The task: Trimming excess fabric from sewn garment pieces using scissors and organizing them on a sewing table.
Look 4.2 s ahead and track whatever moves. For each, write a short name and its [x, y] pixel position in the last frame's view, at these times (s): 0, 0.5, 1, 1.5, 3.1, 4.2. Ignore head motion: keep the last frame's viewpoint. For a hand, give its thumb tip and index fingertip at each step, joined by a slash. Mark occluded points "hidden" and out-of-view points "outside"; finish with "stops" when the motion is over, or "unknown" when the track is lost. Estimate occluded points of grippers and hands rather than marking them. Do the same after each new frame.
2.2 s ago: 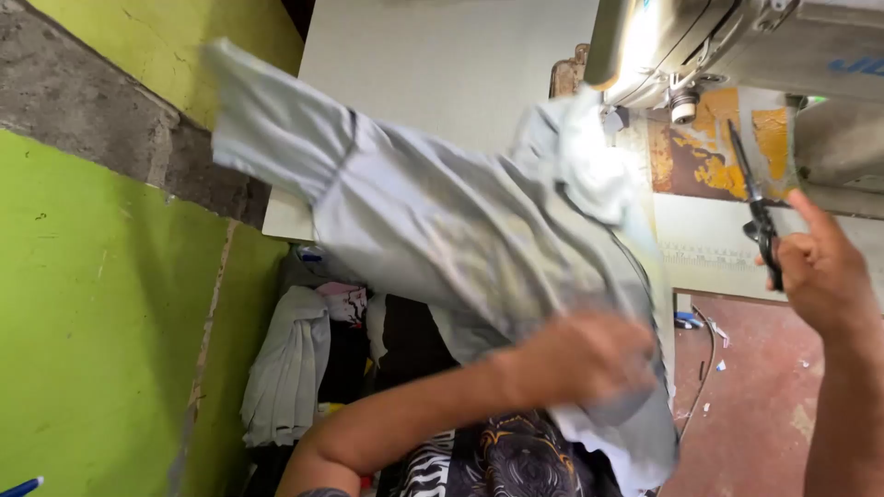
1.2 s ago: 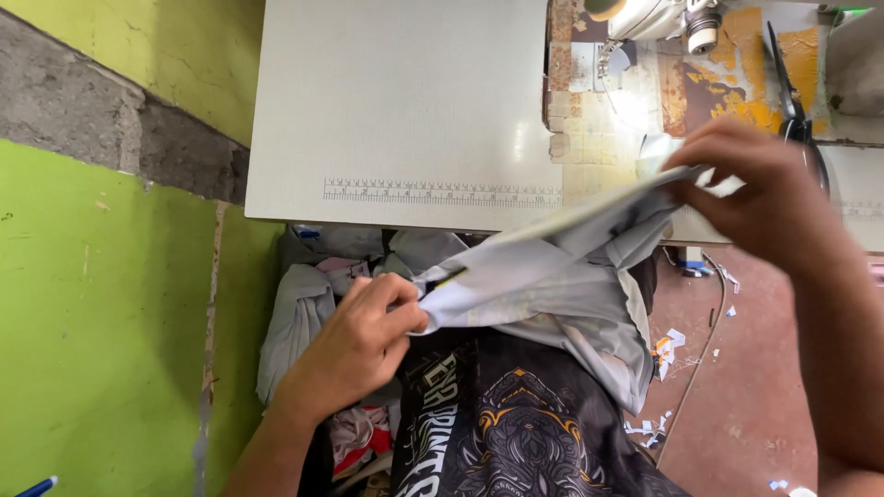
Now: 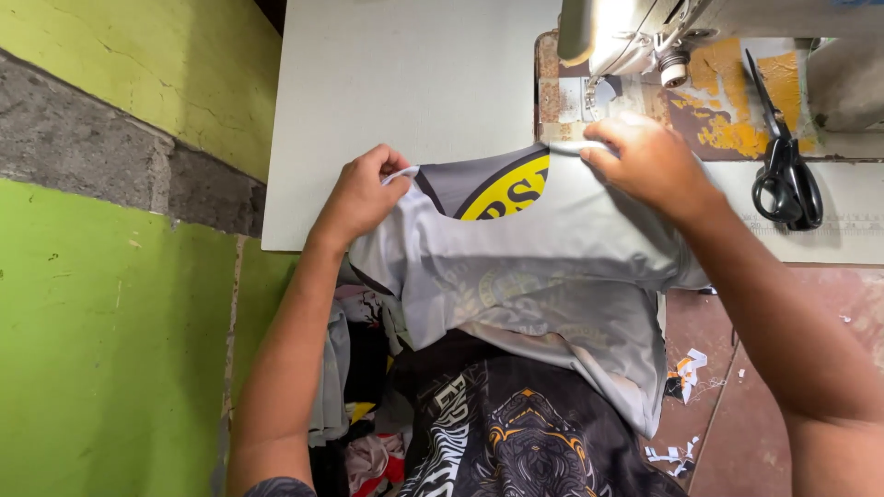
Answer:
gray T-shirt with yellow logo: [525, 262] [536, 290] [532, 253] [550, 251] [453, 289] [471, 268]
left hand: [408, 184]/[407, 174] [375, 230]/[380, 231] [420, 150]/[419, 141] [491, 157]/[488, 160] unknown
right hand: [591, 151]/[588, 137] [711, 158]/[724, 179] [625, 128]/[631, 133] [528, 250]/[521, 231] [650, 238]/[671, 251] [627, 223]/[626, 222]

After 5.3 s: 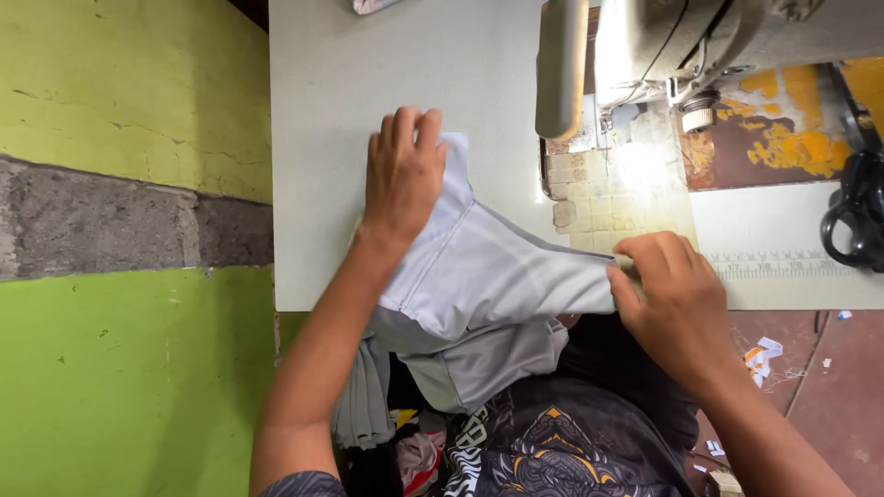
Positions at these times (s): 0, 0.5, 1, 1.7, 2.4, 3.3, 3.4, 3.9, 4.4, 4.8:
gray T-shirt with yellow logo: [463, 283] [479, 280] [491, 278] [486, 275] [483, 279] [480, 274] [480, 275] [473, 279] [473, 276] [470, 271]
left hand: [443, 151]/[438, 129] [474, 214]/[473, 211] [491, 224]/[482, 201] [483, 189]/[482, 184] [506, 210]/[497, 175] [510, 208]/[505, 167] [517, 214]/[505, 168] [533, 214]/[507, 170] [534, 217]/[497, 169] [512, 204]/[498, 169]
right hand: [618, 268]/[624, 255] [616, 271]/[617, 262] [631, 283]/[628, 263] [619, 288]/[621, 269] [610, 290]/[622, 265] [610, 349]/[599, 371] [603, 343]/[598, 358] [611, 295]/[609, 273] [602, 300]/[598, 272] [604, 300]/[599, 271]

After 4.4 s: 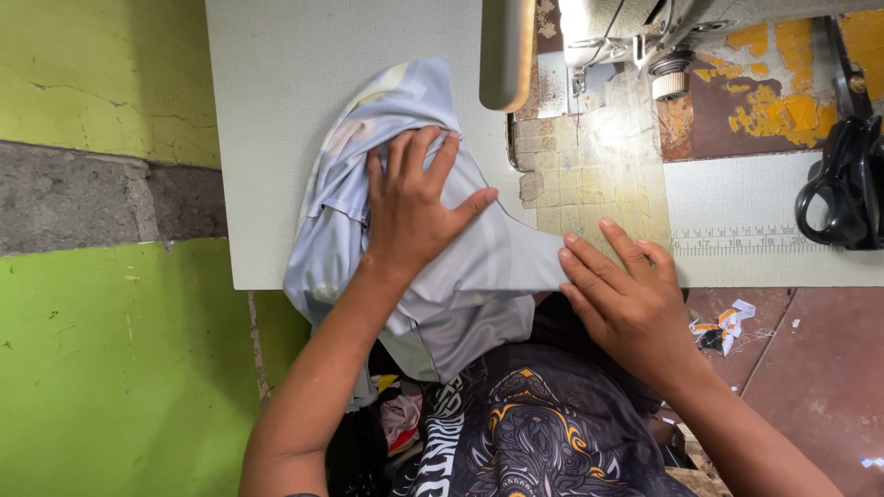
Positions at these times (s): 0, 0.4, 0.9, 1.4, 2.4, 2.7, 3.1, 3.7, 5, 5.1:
gray T-shirt with yellow logo: [428, 255] [426, 251] [426, 252] [424, 242] [421, 242] stops
black tailor's scissors: [852, 138] [852, 138] [855, 143] [797, 316] [723, 300] [720, 299] [716, 296] [699, 295] [666, 305] [659, 303]
left hand: [494, 191]/[455, 137] [471, 177]/[456, 138] [470, 186]/[455, 140] stops
right hand: [562, 281]/[558, 252] [564, 281]/[560, 250] [834, 200]/[858, 171] [841, 377]/[825, 328] [783, 370]/[757, 322] [787, 367]/[751, 319] [772, 367]/[749, 329] [739, 368]/[729, 326] [713, 374]/[697, 330] [704, 372]/[686, 321]

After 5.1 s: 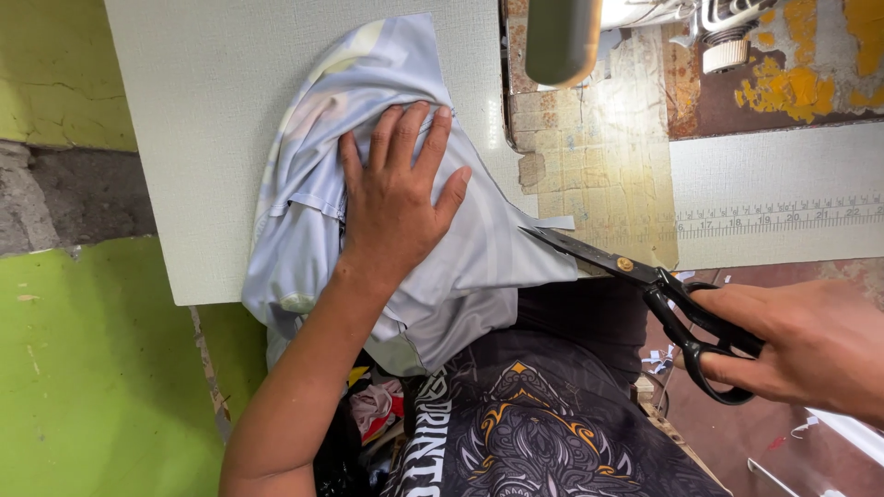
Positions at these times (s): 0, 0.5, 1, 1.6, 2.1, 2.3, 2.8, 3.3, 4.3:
black tailor's scissors: [662, 284] [645, 283] [625, 288] [610, 296] [591, 290] [589, 293] [561, 290] [545, 287] [525, 268]
right hand: [708, 350]/[687, 300] [694, 359]/[680, 316] [652, 366]/[664, 320] [629, 375]/[655, 339] [593, 370]/[638, 336] [599, 370]/[634, 350] [546, 361]/[603, 345] [520, 359]/[584, 346] [493, 335]/[553, 319]

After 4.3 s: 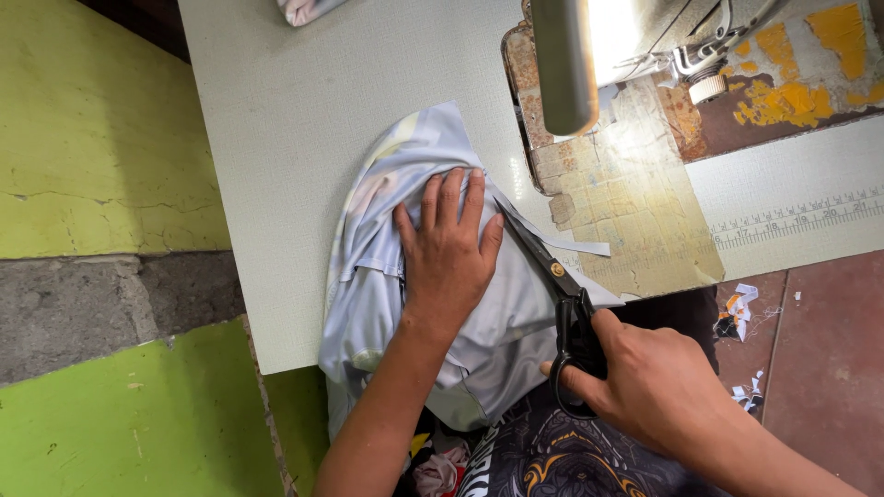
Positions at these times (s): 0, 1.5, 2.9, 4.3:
gray T-shirt with yellow logo: [456, 290] [463, 309] [467, 317] [525, 411]
black tailor's scissors: [572, 300] [817, 112] [808, 91] [808, 91]
left hand: [499, 218]/[478, 174] [492, 218]/[478, 177] [457, 195]/[455, 195] [302, 279]/[305, 310]
right hand: [553, 372]/[610, 350] [812, 169]/[865, 192] [624, 228]/[609, 206] [674, 142]/[728, 184]

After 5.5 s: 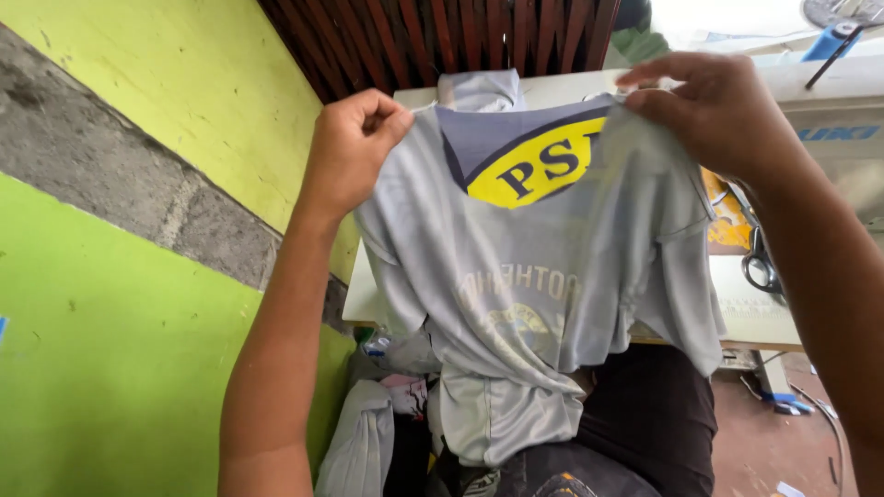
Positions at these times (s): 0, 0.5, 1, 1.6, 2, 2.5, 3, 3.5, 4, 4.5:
gray T-shirt with yellow logo: [532, 262] [451, 254] [313, 376] outside outside [444, 323] stops
folded light gray garment: [479, 91] [479, 91] [479, 91] [479, 91] [479, 91] [479, 91] [486, 111] [509, 182] [518, 239] [580, 248]
left hand: [414, 112]/[410, 127] [511, 310]/[419, 264] [193, 432]/[153, 405] outside [311, 475]/[282, 454] [422, 203]/[425, 190] [505, 121]/[494, 108] [519, 262]/[521, 239] [544, 327]/[542, 301] [505, 281]/[508, 282]

